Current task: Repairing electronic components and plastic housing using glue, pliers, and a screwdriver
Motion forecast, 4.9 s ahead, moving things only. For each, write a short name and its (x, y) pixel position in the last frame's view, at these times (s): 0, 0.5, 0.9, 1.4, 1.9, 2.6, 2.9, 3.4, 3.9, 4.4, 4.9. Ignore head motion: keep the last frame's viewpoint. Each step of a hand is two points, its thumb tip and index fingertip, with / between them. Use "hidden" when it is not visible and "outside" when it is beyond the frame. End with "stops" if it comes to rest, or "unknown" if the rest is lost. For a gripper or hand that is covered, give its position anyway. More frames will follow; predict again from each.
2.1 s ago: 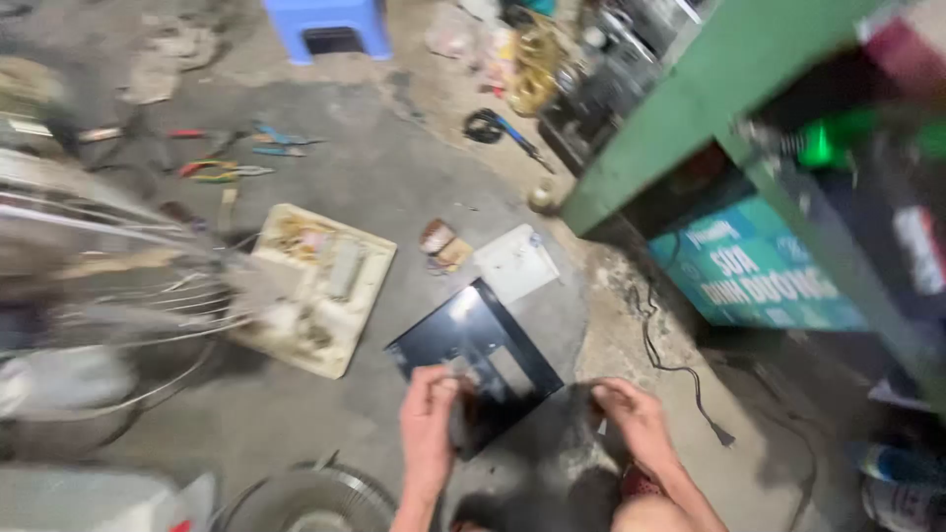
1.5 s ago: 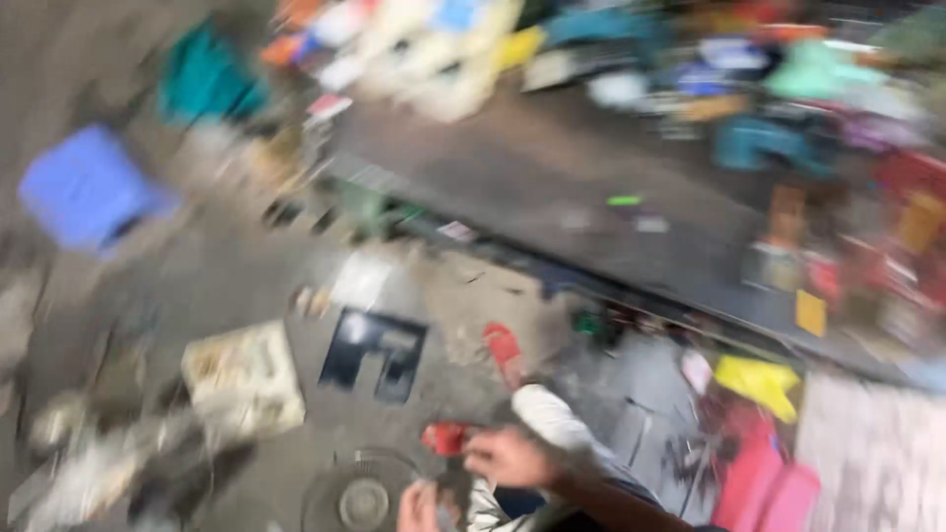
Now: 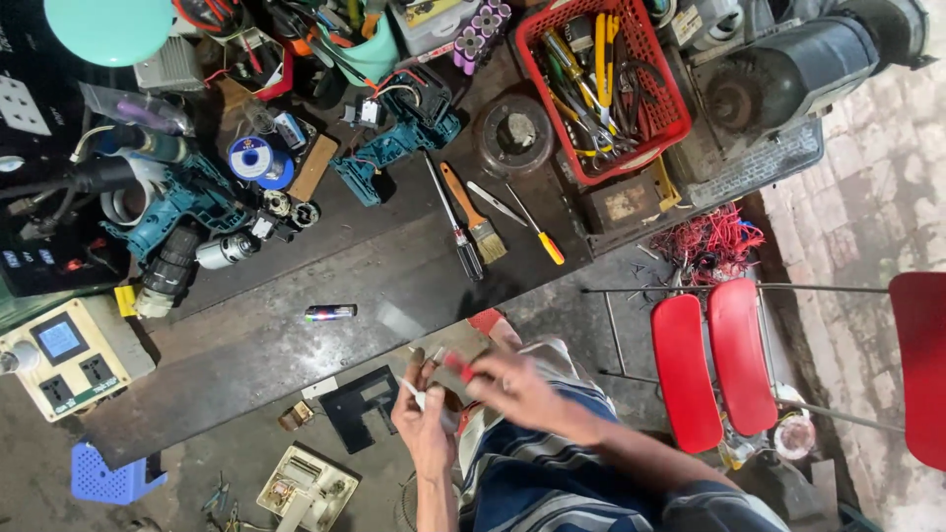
small white glue bottle: (423, 402) (407, 380) (458, 359) (447, 383) (439, 401) (407, 504) (397, 527) (399, 512) (391, 490) (384, 469) (420, 403)
red-handled pruning shears: (455, 365) (440, 381) (524, 236) (500, 217) stops
metal scissors: (606, 136) (606, 136) (606, 136) (602, 131) (589, 136) (411, 477) (396, 503) (412, 479) (452, 393) (476, 229) hidden
left hand: (438, 388)/(419, 355) (429, 369)/(426, 356) (445, 332)/(454, 321) (426, 365)/(430, 358) (421, 380)/(425, 372) (392, 486)/(386, 465) (382, 502)/(371, 486) (384, 487)/(378, 473) (391, 478)/(393, 469) (385, 460)/(388, 447) (412, 414)/(407, 402)
right hand: (475, 389)/(477, 377) (461, 411)/(457, 380) (528, 266)/(543, 255) (615, 165)/(621, 153) (612, 167)/(630, 150) (458, 497)/(439, 450) (446, 510)/(428, 473) (457, 491)/(440, 462) (470, 386)/(477, 367) (511, 246)/(515, 234) (494, 298)/(492, 267)

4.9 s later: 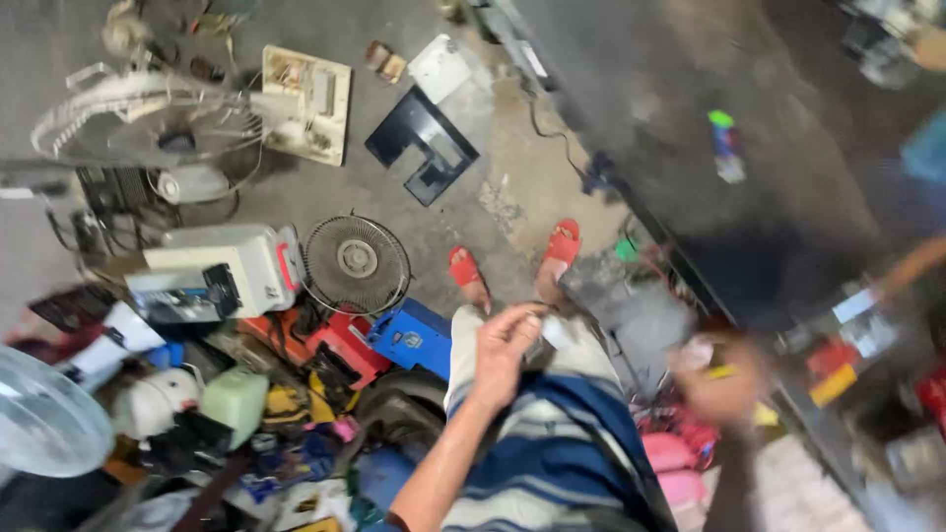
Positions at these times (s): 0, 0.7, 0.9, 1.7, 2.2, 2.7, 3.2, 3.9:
small white glue bottle: (554, 331) (463, 215) (457, 214) (465, 217) (463, 219) (461, 220) (458, 223) (480, 222)
left hand: (536, 325)/(544, 311) (453, 245)/(454, 242) (462, 257)/(460, 255) (469, 236)/(463, 234) (463, 236)/(462, 235) (462, 232)/(461, 232) (461, 235)/(460, 232) (462, 244)/(463, 239)
right hand: (678, 351)/(728, 345) (464, 222)/(458, 208) (461, 218)/(452, 208) (467, 221)/(461, 213) (466, 223)/(460, 216) (464, 223)/(457, 217) (460, 225)/(454, 220) (482, 232)/(480, 217)

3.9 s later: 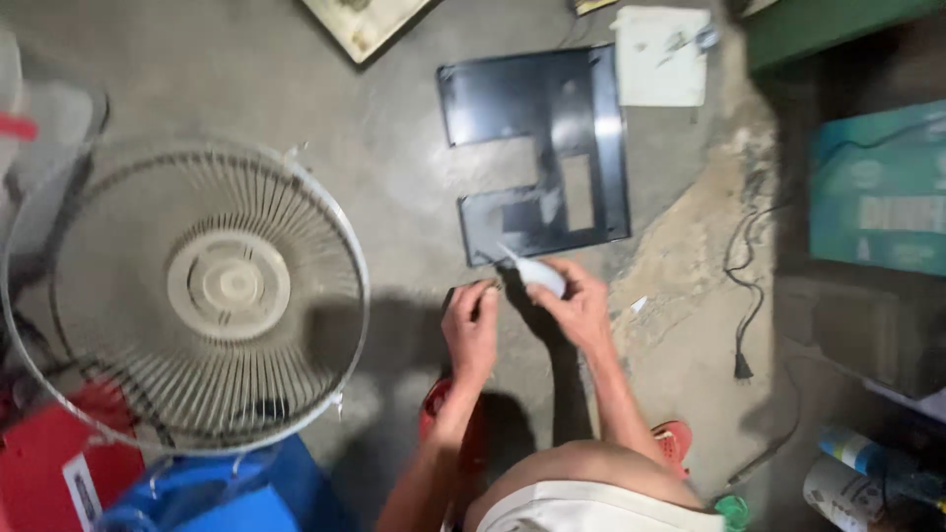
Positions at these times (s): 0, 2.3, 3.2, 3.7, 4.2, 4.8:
small white glue bottle: (538, 275) (712, 346) outside outside outside (564, 359)
pliers with yellow-green handles: outside outside outside outside outside (511, 324)
left hand: (493, 290)/(495, 282) (754, 376)/(736, 364) outside outside outside (593, 394)/(592, 370)

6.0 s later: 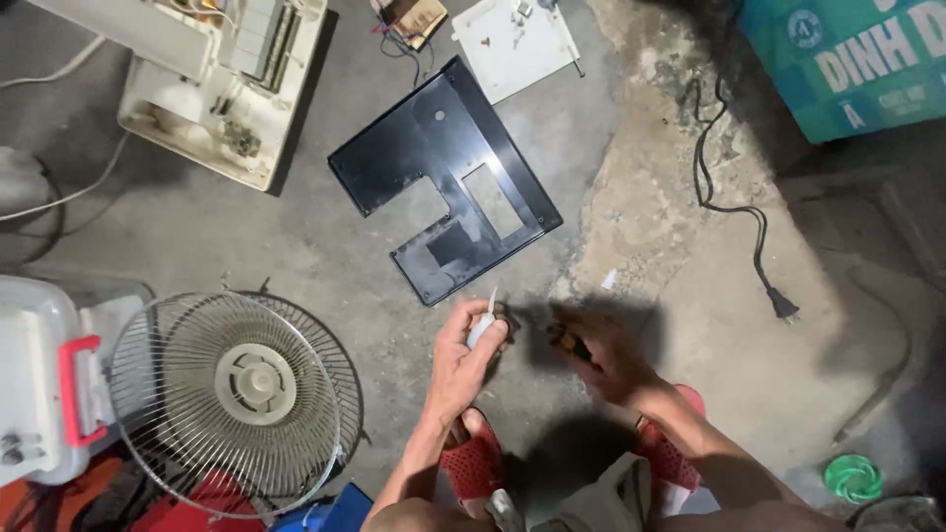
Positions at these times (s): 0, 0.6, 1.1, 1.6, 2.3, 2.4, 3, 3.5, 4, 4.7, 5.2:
small white glue bottle: (482, 328) (480, 342) (476, 343) (479, 350) (478, 348) (478, 347) (473, 345) (472, 342) (479, 344) (483, 360) (482, 368)
pliers with yellow-green handles: (568, 340) (556, 329) (558, 335) (560, 336) (556, 333) (558, 328) (548, 338) (546, 334) (550, 328) (552, 326) (557, 331)
left hand: (501, 322)/(501, 312) (500, 332)/(499, 324) (492, 335)/(495, 328) (501, 342)/(500, 326) (501, 343)/(494, 316) (505, 346)/(488, 318) (495, 345)/(489, 333) (492, 343)/(488, 327) (494, 348)/(488, 336) (494, 348)/(499, 339) (487, 344)/(499, 337)
right hand: (557, 351)/(560, 331) (538, 351)/(534, 332) (524, 351)/(542, 347) (523, 349)/(541, 348) (526, 342)/(543, 347) (527, 341)/(543, 344) (526, 348)/(540, 345) (525, 351)/(540, 339) (533, 340)/(535, 323) (541, 337)/(549, 324) (540, 340)/(545, 328)

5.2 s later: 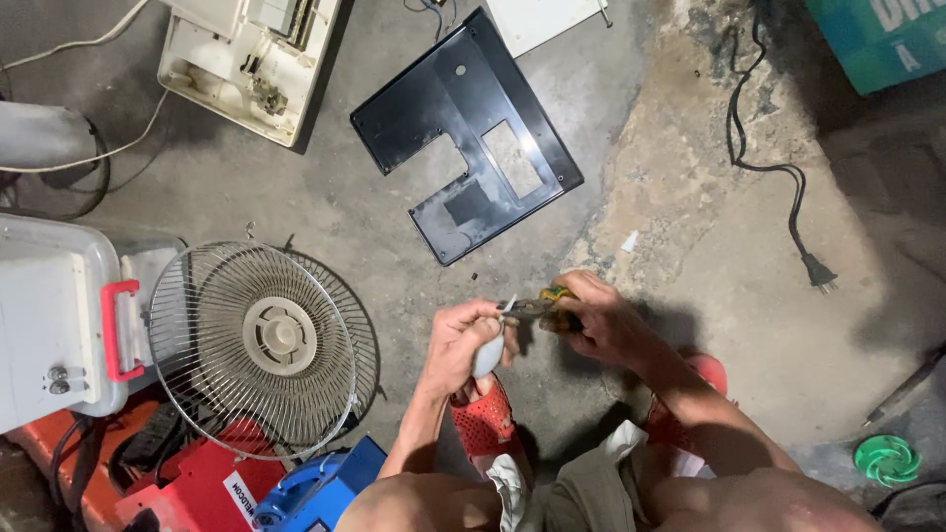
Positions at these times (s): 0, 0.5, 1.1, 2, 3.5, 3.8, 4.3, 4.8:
small white glue bottle: (489, 349) (431, 292) (422, 280) (413, 290) (391, 283) (393, 281) (397, 279) (395, 293)
pliers with yellow-green handles: (550, 307) (659, 273) (708, 247) (681, 248) (668, 249) (668, 250) (669, 249) (678, 258)
left hand: (495, 325)/(508, 320) (446, 293)/(441, 288) (425, 287)/(430, 272) (419, 290)/(415, 274) (398, 290)/(384, 276) (399, 287)/(389, 272) (401, 285)/(391, 269) (410, 296)/(395, 286)
right hand: (551, 325)/(558, 313) (643, 281)/(652, 282) (691, 252)/(705, 255) (668, 259)/(681, 260) (654, 258)/(669, 262) (653, 258)/(668, 258) (654, 255)/(670, 261) (662, 264)/(677, 268)

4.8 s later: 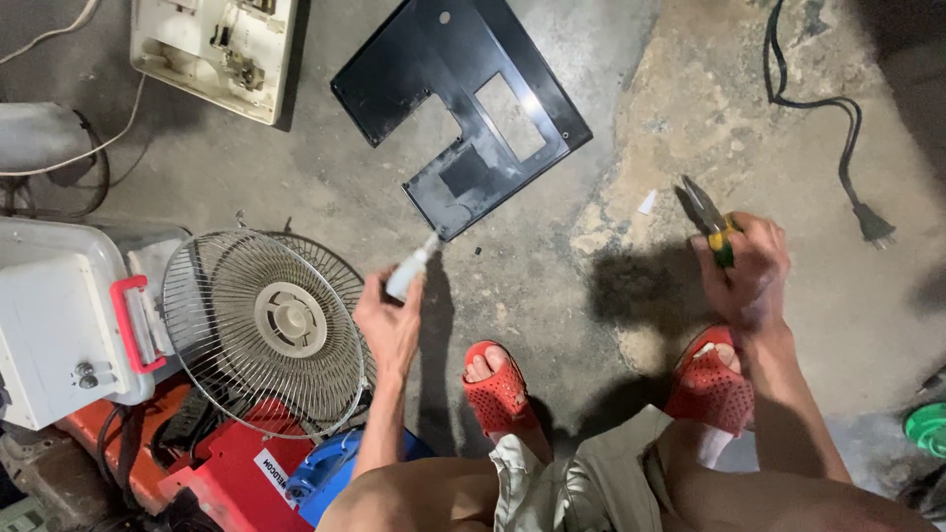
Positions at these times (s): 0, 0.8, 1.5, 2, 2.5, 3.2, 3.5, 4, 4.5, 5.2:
small white glue bottle: (405, 276) (514, 316) (516, 323) (526, 345) (510, 323) (508, 328) (516, 330) (525, 329) (531, 333) (505, 290)
pliers with yellow-green handles: (715, 232) (577, 316) (575, 328) (612, 297) (598, 317) (577, 323) (581, 329) (583, 320) (587, 331) (629, 335)
left hand: (420, 279)/(405, 269) (532, 318)/(529, 301) (526, 317)/(527, 308) (536, 330)/(539, 313) (525, 324)/(524, 308) (520, 332)/(527, 311) (530, 330)/(537, 312) (544, 329)/(544, 312) (541, 339)/(547, 346) (509, 307)/(514, 281)
right hand: (696, 240)/(713, 243) (561, 333)/(576, 323) (568, 342)/(574, 344) (602, 313)/(614, 323) (602, 327)/(603, 321) (584, 323)/(583, 316) (574, 336)/(581, 325) (578, 334)/(590, 317) (594, 340)/(593, 323) (621, 365)/(631, 351)

